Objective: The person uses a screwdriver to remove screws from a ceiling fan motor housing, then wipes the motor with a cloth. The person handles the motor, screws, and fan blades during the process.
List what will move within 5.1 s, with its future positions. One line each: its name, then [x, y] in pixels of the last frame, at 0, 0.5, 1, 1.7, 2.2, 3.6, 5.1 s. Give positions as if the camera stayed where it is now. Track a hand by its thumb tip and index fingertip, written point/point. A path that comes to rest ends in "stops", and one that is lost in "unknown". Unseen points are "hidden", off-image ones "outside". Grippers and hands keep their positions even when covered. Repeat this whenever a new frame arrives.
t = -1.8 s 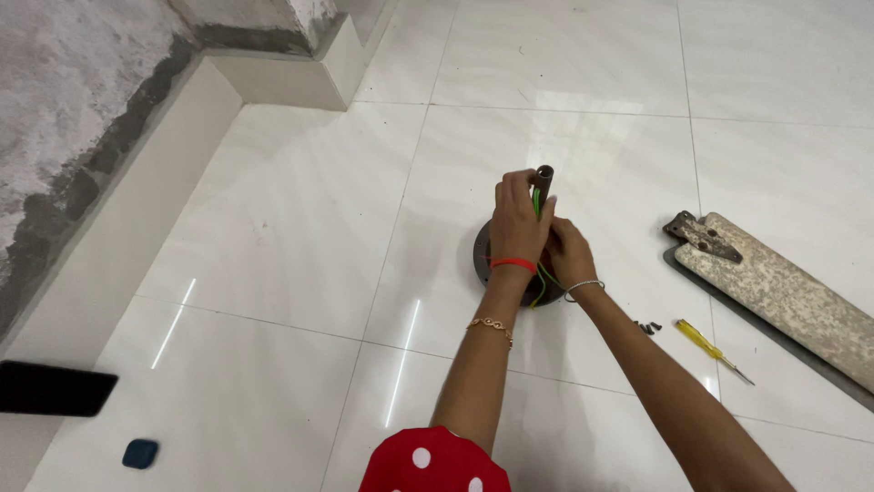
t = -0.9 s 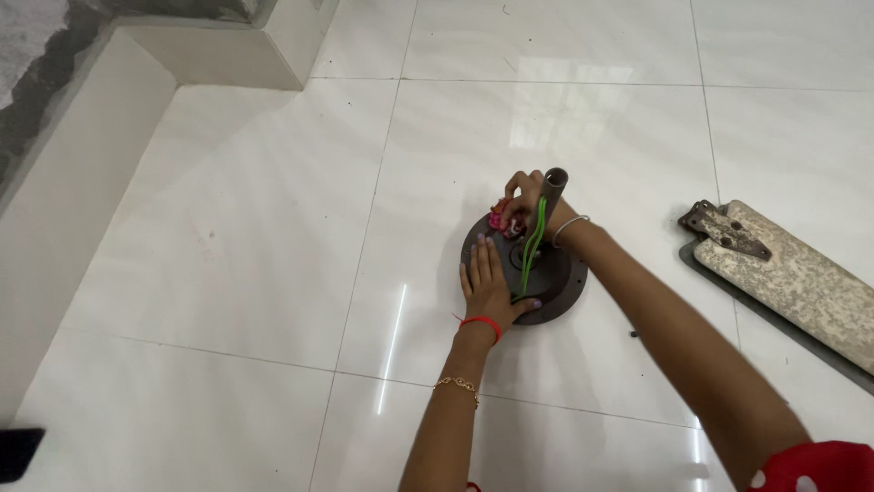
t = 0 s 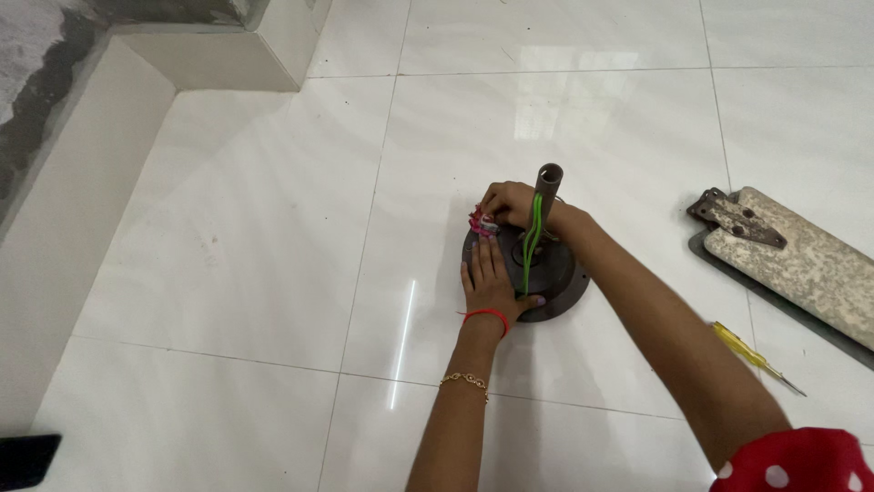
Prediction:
pink and red patterned cloth: [483, 223] [591, 204] [557, 245] [571, 229] [533, 291] [535, 276] [567, 311]
left hand: [546, 301]/[488, 238] [547, 299]/[489, 234] [548, 303]/[489, 236] [550, 301]/[486, 238] [502, 258]/[487, 230] [458, 268]/[451, 251] [541, 295]/[518, 241]
right hand: [497, 220]/[484, 219] [600, 214]/[594, 210] [566, 251]/[561, 239] [578, 250]/[581, 235] [542, 313]/[532, 286] [477, 293]/[465, 262] [546, 244]/[544, 230]

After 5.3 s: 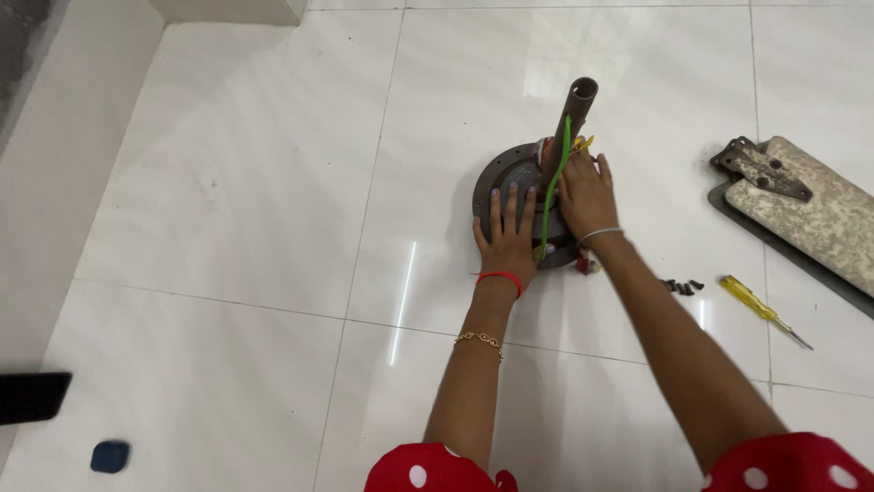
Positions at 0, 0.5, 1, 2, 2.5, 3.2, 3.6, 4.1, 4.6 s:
pink and red patterned cloth: [549, 153] [584, 262] [641, 188] [601, 172] [576, 171] [566, 201] [576, 211] [587, 223] [517, 207]
left hand: [551, 246]/[532, 191] [552, 248]/[531, 193] [557, 243]/[531, 190] [556, 247]/[531, 193] [556, 249]/[532, 195] [557, 246]/[530, 195] [553, 246]/[530, 193] [556, 246]/[531, 193] [453, 220]/[451, 203]
right hand: [558, 174]/[558, 154] [572, 175]/[577, 151] [653, 183]/[648, 168] [566, 185]/[567, 154] [575, 198]/[580, 167] [570, 231]/[562, 198] [547, 162]/[554, 130] [580, 233]/[585, 219] [488, 223]/[495, 192]

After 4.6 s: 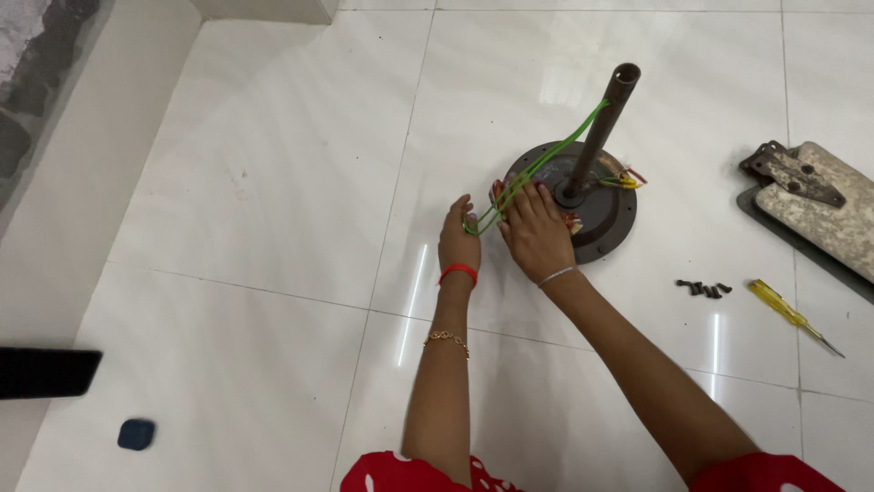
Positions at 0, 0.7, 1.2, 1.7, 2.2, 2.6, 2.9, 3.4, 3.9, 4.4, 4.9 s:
dark brown ceiling fan motor with rod and wires: [569, 198] [567, 198] [564, 199] [562, 196] [565, 199] [566, 198] [552, 221] [574, 276] [565, 287] [570, 241] [588, 222]
pink and red patterned cloth: [533, 202] [524, 229] [517, 200] [547, 219] [530, 136] [535, 232] [649, 188] [576, 198] [577, 193] [595, 227] [544, 184]
left hand: [468, 214]/[467, 198] [487, 227]/[495, 213] [492, 232]/[492, 209] [497, 219]/[498, 205] [488, 219]/[497, 214] [491, 224]/[485, 210] [522, 285]/[485, 214] [594, 153]/[567, 138] [593, 166]/[572, 148] [554, 200]/[556, 176] [510, 223]/[510, 196]
right hand: [503, 218]/[511, 187] [515, 268]/[521, 228] [509, 237]/[509, 200] [557, 256]/[553, 225] [510, 156]/[540, 130] [556, 258]/[530, 236] [635, 173]/[633, 163] [586, 206]/[576, 131] [563, 196]/[565, 166] [614, 239]/[612, 215] [527, 220]/[530, 188]

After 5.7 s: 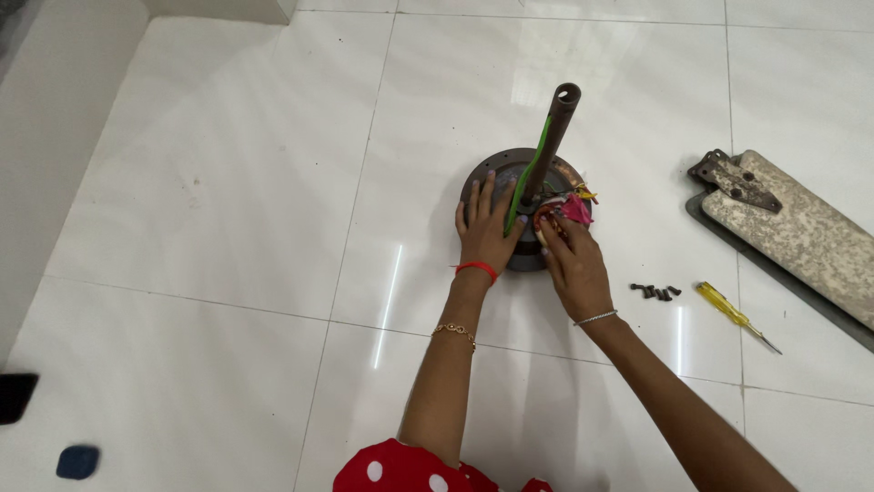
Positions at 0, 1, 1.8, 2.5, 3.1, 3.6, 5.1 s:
pink and red patterned cloth: [565, 210] [559, 152] [578, 188] [492, 164] [476, 204] [542, 266] [565, 257]
left hand: [524, 220]/[514, 181] [529, 239]/[514, 188] [520, 234]/[514, 192] [464, 209]/[452, 184] [456, 219]/[456, 196] [484, 236]/[479, 190] [539, 248]/[484, 191]
right hand: [551, 246]/[547, 218] [544, 191]/[539, 169] [551, 227]/[555, 196] [464, 198]/[487, 162] [478, 264]/[469, 243] [548, 283]/[548, 277] [582, 216]/[570, 215]

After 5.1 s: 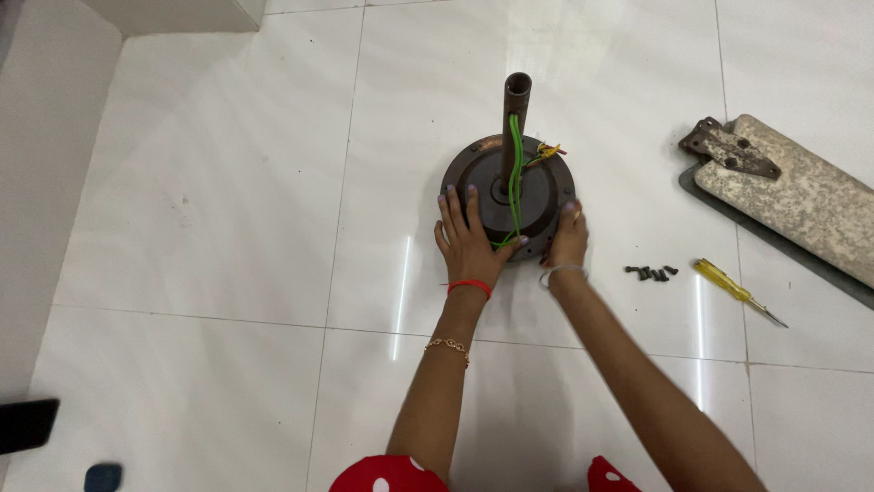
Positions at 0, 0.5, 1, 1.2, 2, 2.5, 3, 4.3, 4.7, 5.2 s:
dark brown ceiling fan motor with rod and wires: [508, 194] [504, 182] [523, 157] [520, 163] [518, 165] [529, 164] [517, 171] [515, 164] [525, 169] [519, 170]
pink and red patterned cloth: [557, 246] [560, 225] [598, 169] [567, 226] [574, 217] [488, 157] [564, 203] [471, 151] [496, 224] [478, 206]
left hand: [528, 241]/[467, 188] [536, 230]/[469, 191] [557, 241]/[507, 179] [559, 241]/[503, 181] [493, 209]/[477, 192] [457, 198]/[478, 198] [490, 195]/[467, 160] [480, 222]/[451, 181] [457, 206]/[454, 188] [461, 196]/[456, 186]
right hand: [571, 204]/[559, 203] [567, 194]/[557, 185] [595, 149]/[585, 147] [584, 189]/[570, 193] [565, 225]/[570, 198] [472, 190]/[462, 156] [583, 174]/[575, 160] [478, 188]/[475, 151] [504, 241]/[496, 227] [486, 241]/[484, 219]

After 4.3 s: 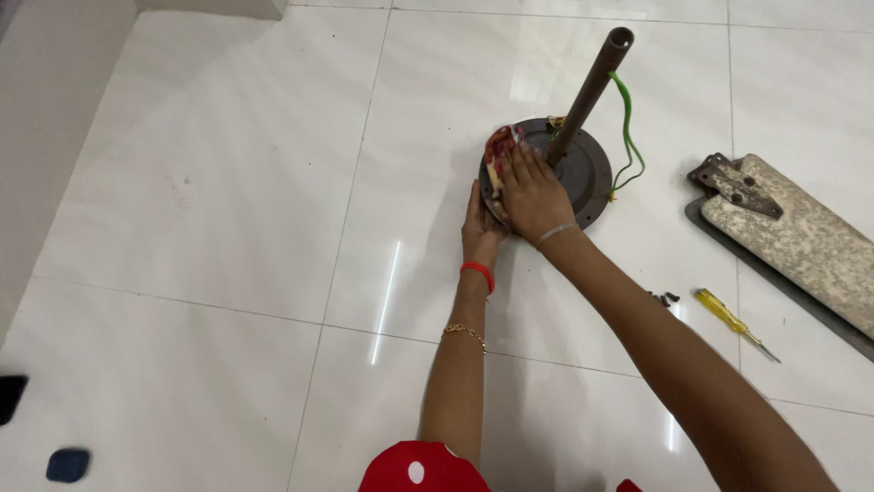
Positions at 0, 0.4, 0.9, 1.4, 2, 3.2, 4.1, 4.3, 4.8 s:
dark brown ceiling fan motor with rod and wires: [548, 171] [558, 177] [552, 177] [553, 167] [550, 169] [550, 169] [580, 165] stops
pink and red patterned cloth: [503, 154] [522, 227] [507, 209] [542, 227] [617, 195] [581, 243] [730, 282] [727, 283] [645, 296]
mottled beige fan blade: [798, 242] [798, 242] [798, 242] [798, 242] [798, 242] [798, 242] outside outside [859, 258]
left hand: [502, 225]/[476, 182] [481, 207]/[478, 189] [487, 198]/[481, 187] [519, 207]/[514, 218] [515, 212]/[522, 226] [527, 226]/[552, 260] [691, 209]/[677, 190] [698, 214]/[684, 211] [593, 235]/[585, 238]
right hand: [505, 191]/[507, 154] [528, 246]/[522, 230] [511, 243]/[511, 221] [547, 249]/[553, 229] [603, 208]/[620, 195] [587, 262]/[577, 248] [764, 255]/[749, 257] [770, 255]/[749, 262] [668, 258]/[654, 269]

